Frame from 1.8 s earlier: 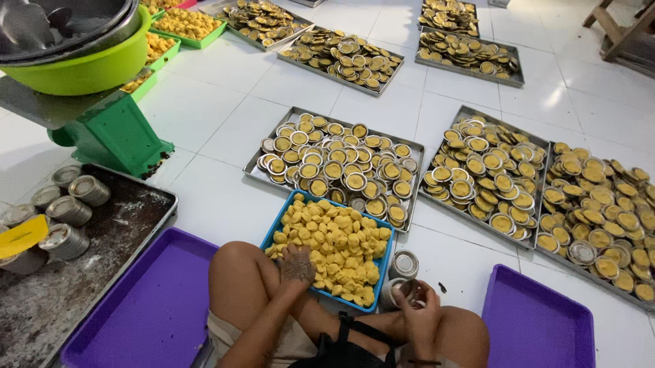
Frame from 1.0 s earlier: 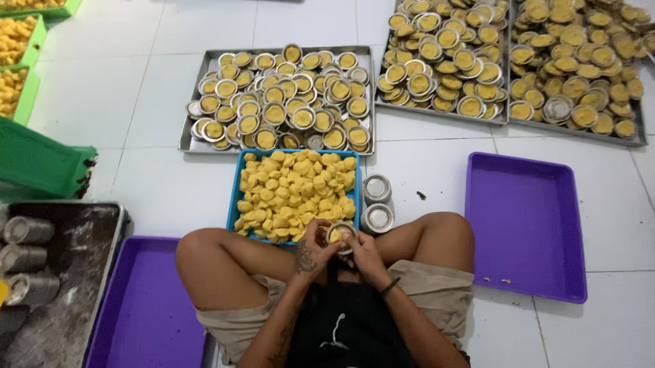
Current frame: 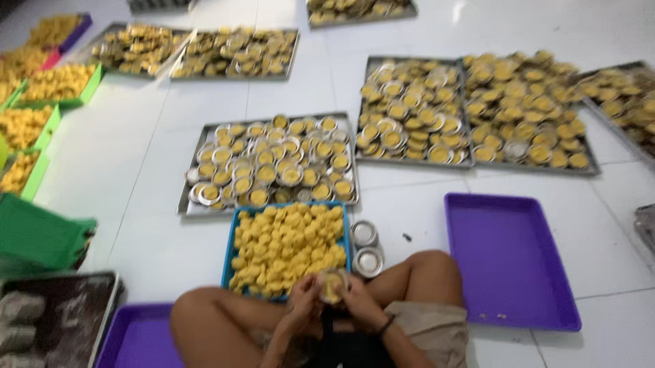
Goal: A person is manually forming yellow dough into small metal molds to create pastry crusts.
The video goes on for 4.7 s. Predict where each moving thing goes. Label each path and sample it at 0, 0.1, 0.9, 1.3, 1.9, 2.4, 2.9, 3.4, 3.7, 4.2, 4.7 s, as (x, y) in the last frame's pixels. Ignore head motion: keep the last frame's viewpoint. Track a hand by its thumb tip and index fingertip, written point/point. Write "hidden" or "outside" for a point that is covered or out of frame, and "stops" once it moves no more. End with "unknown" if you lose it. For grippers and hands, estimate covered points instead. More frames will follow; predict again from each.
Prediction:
small round metal mold: (368, 261) (368, 261) (368, 261) (368, 256) (371, 263) (327, 286) (326, 290) (331, 296) (319, 282) hidden hidden
yellow dough piece: hidden hidden hidden (302, 276) (301, 270) (324, 286) (328, 289) (332, 297) (320, 283) hidden hidden
left hand: (325, 278)/(328, 283) (330, 281)/(328, 285) (316, 283)/(311, 269) (311, 275)/(310, 268) (311, 274)/(306, 266) (327, 289)/(318, 276) (321, 285)/(324, 293) (327, 290)/(330, 292) (311, 269)/(312, 279) (317, 286)/(308, 267) (300, 279)/(299, 274)
right hand: (331, 284)/(324, 277) (333, 286)/(329, 277) (354, 270)/(373, 247) (357, 266)/(376, 248) (368, 260)/(369, 266) (330, 288)/(328, 293) (329, 295)/(324, 288) (337, 283)/(329, 293) (345, 274)/(342, 274) (354, 277)/(367, 247) (350, 269)/(370, 244)

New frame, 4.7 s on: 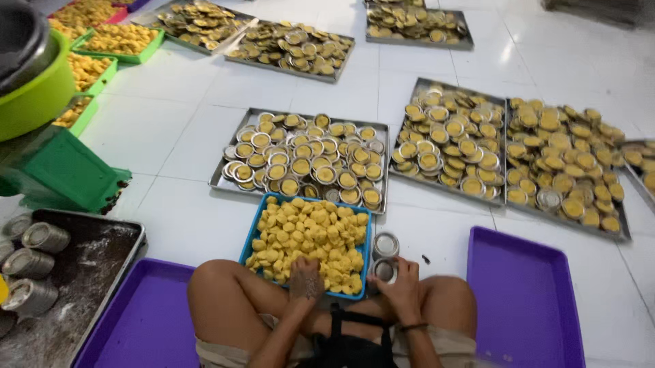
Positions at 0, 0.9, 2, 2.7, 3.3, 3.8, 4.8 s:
small round metal mold: (385, 270) (354, 294) hidden hidden hidden hidden hidden
small round metal mold: hidden (387, 274) (391, 278) (343, 291) (344, 292) (344, 297) (338, 285)
left hand: (316, 278)/(317, 274) (356, 287)/(351, 283) (303, 273)/(299, 262) (344, 292)/(338, 281) (339, 282)/(336, 290) (343, 288)/(339, 296) (336, 282)/(332, 288)
right hand: (369, 280)/(393, 260) (355, 288)/(350, 294) (374, 281)/(398, 278) (346, 292)/(340, 292) (340, 294)/(339, 289) (343, 292)/(338, 290) (367, 285)/(385, 265)

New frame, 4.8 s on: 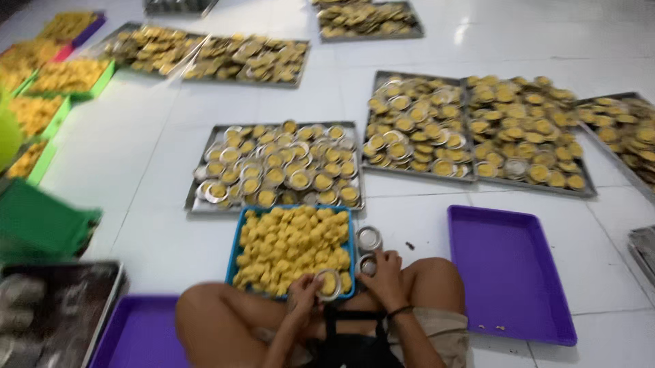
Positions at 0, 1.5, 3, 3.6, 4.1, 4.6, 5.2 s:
small round metal mold: (368, 266) (338, 291) hidden hidden hidden hidden hidden
small round metal mold: hidden (370, 268) (362, 268) (339, 290) (332, 290) (326, 284) (325, 282)
left hand: (324, 281)/(322, 288) (339, 299)/(331, 293) (289, 285)/(280, 266) (345, 290)/(322, 289) (334, 284)/(328, 290) (325, 285)/(325, 289) (325, 283)/(326, 274)
right hand: (356, 279)/(370, 256) (340, 286)/(335, 294) (366, 278)/(357, 264) (337, 288)/(338, 301) (332, 299)/(332, 306) (344, 288)/(331, 296) (339, 295)/(332, 301)

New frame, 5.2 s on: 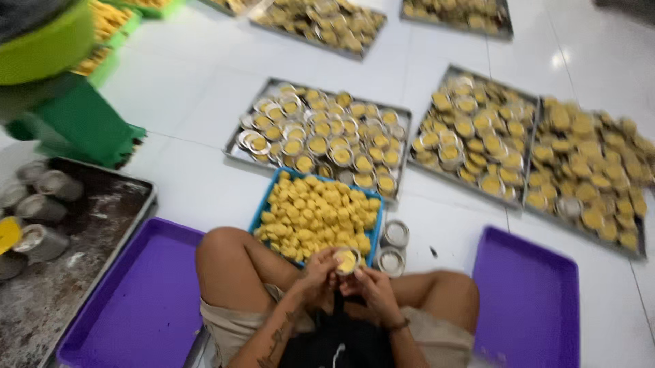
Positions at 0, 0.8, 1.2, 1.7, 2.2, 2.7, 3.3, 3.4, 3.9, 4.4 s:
small round metal mold: hidden hidden (373, 262) (378, 262) (375, 266) (361, 267) (354, 274) (354, 276) (356, 280) (359, 254)
yellow dough piece: hidden hidden hidden hidden hidden (340, 250) (354, 272) (355, 274) (356, 283) (359, 255)
left hand: (345, 262)/(348, 254) (352, 264)/(353, 255) (346, 257)/(347, 258) (317, 245)/(310, 234) (310, 242)/(301, 237) (340, 254)/(339, 246) (359, 270)/(350, 264) (360, 268)/(357, 271) (359, 272)/(357, 272) (358, 251)/(354, 250)
right hand: (356, 278)/(347, 281) (357, 276)/(352, 275) (374, 271)/(379, 276) (376, 268)/(376, 267) (373, 271)/(372, 272) (366, 269)/(362, 274) (355, 277)/(353, 274) (356, 278)/(352, 277) (359, 279)/(352, 275) (378, 267)/(404, 270)

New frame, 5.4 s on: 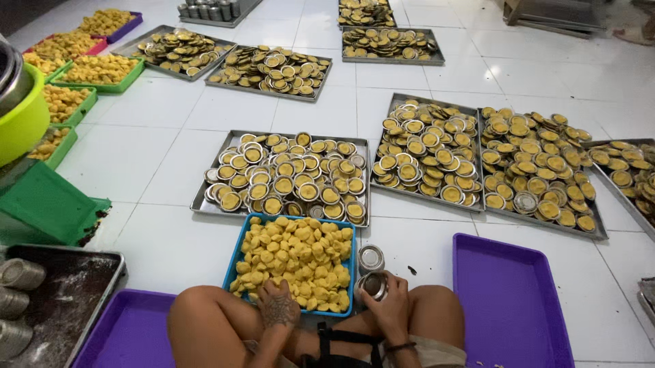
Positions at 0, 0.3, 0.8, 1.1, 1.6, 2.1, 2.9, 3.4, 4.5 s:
small round metal mold: (374, 285) (369, 289) (355, 294) (352, 295) (345, 303) (333, 300) (338, 304) (338, 303) hidden
yellow dough piece: hidden hidden hidden (300, 281) (304, 286) (328, 304) (335, 303) (339, 302) hidden
left hand: (285, 286)/(277, 289) (288, 292)/(293, 289) (300, 296)/(296, 280) (305, 284)/(299, 270) (310, 285)/(312, 283) (335, 307)/(333, 297) (339, 310)/(331, 291) (337, 299)/(337, 302) (322, 305)/(321, 290)
right hand: (363, 296)/(382, 277) (354, 296)/(369, 292) (343, 294)/(345, 289) (340, 298)/(345, 294) (343, 299)/(346, 301) (335, 300)/(336, 305) (342, 295)/(344, 302) (335, 305)/(336, 300) (355, 299)/(375, 283)

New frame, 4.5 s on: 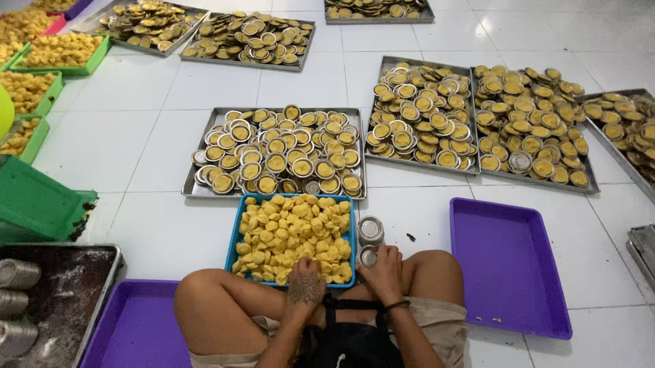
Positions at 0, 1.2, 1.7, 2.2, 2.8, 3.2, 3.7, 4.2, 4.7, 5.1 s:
small round metal mold: (369, 257) (370, 258) (368, 256) (374, 253) (342, 271) (341, 274) (339, 279) (334, 283) (336, 278) (331, 279)
yellow dough piece: hidden hidden (302, 261) (306, 260) (341, 267) (339, 272) (336, 277) (335, 282) (335, 276) (332, 276)
left hand: (324, 278)/(321, 264) (301, 273)/(298, 256) (305, 264)/(308, 256) (312, 261)/(311, 253) (341, 271)/(339, 265) (337, 271)/(332, 263) (337, 280)/(335, 277) (338, 289)/(334, 278) (336, 282)/(333, 275) (334, 277)/(334, 275)
right hand: (356, 271)/(374, 253) (357, 270)/(376, 249) (364, 257)/(368, 251) (364, 258)/(369, 252) (349, 264)/(342, 267) (353, 283)/(352, 286) (340, 277)/(341, 281) (343, 285)/(339, 284) (340, 278)/(338, 281) (336, 276)/(329, 279)

